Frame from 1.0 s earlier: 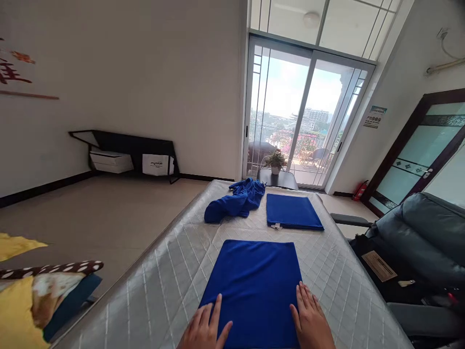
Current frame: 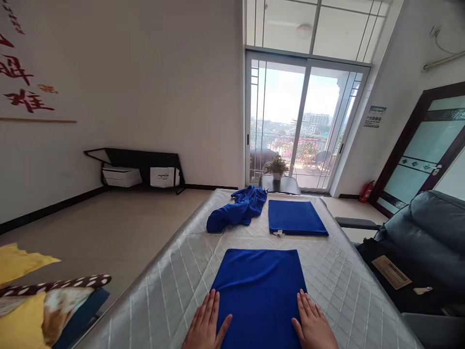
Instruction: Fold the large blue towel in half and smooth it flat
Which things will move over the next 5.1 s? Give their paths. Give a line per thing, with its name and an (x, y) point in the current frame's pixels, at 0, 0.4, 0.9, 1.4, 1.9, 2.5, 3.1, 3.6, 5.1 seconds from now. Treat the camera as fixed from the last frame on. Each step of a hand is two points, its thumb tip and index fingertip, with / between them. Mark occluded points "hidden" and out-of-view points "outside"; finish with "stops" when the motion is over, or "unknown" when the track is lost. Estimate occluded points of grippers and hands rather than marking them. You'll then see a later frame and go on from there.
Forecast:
large blue towel: (260, 296) (260, 293) (258, 290) (259, 288) (258, 287) (262, 275) (259, 287) stops
right hand: (292, 317)/(297, 297) (286, 280)/(291, 265) (288, 281)/(291, 267) (287, 280)/(292, 266) (283, 264)/(287, 252) (288, 264)/(290, 251) stops

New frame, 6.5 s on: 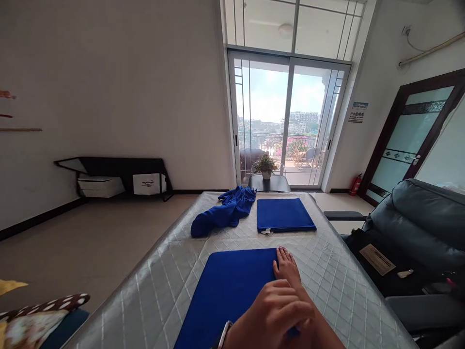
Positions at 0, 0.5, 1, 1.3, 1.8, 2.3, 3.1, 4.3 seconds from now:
left hand: (302, 329)/(308, 318) (277, 262)/(277, 251) (229, 263)/(224, 251) (228, 262)/(223, 250) (229, 262)/(221, 250) (245, 264)/(242, 252) (242, 267)/(238, 253) (227, 265)/(219, 252)

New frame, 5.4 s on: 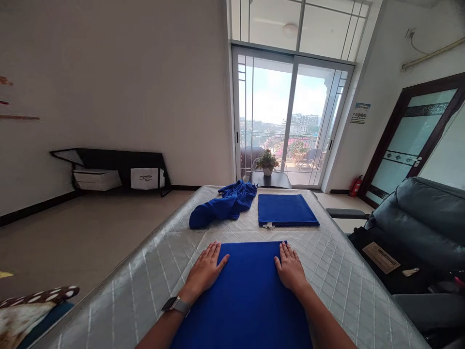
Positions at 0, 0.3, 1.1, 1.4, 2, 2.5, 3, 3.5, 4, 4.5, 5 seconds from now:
left hand: (226, 258)/(219, 244) (226, 258)/(219, 244) (291, 258)/(287, 245) (274, 258)/(269, 245) (226, 256)/(220, 243) (227, 256)/(219, 243) (227, 255)/(219, 243) (226, 254)/(219, 241) (284, 277)/(279, 257) (217, 264)/(209, 249) (218, 266)/(209, 250)
right hand: (276, 257)/(280, 245) (276, 257)/(280, 245) (281, 259)/(279, 244) (279, 254)/(280, 243) (279, 254)/(281, 243) (278, 254)/(281, 243) (279, 256)/(280, 243) (276, 263)/(280, 250) (278, 265)/(280, 251) (277, 263)/(280, 250) (273, 271)/(280, 256)

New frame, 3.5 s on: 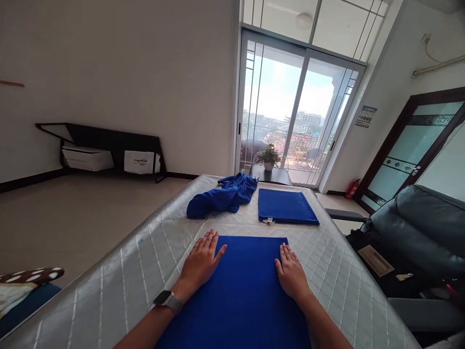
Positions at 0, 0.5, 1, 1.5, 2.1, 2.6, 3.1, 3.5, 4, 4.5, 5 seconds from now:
left hand: (226, 248)/(219, 233) (285, 275)/(279, 254) (215, 257)/(207, 241) (216, 259)/(207, 241) (256, 271)/(253, 250) (242, 275)/(240, 252) (218, 272)/(215, 251) (219, 272)/(213, 251) (218, 273)/(212, 253) (273, 304)/(272, 271) (214, 293)/(209, 266)
right hand: (277, 260)/(281, 247) (279, 262)/(280, 248) (278, 261)/(280, 247) (274, 268)/(280, 253) stops

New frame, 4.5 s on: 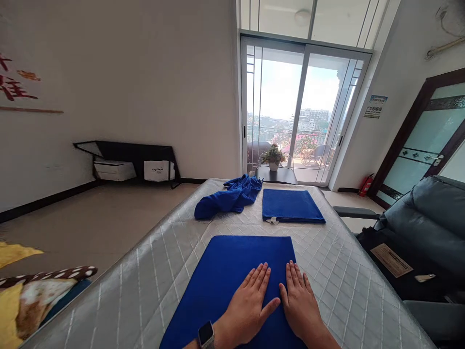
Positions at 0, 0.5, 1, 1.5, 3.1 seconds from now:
left hand: (275, 302)/(274, 270) (219, 290)/(214, 264) (218, 289)/(214, 264) (253, 323)/(256, 284) (202, 313)/(199, 284)
right hand: (282, 285)/(286, 266) (280, 284)/(287, 266) (276, 297)/(284, 273) (278, 313)/(287, 290) (280, 249)/(285, 237)

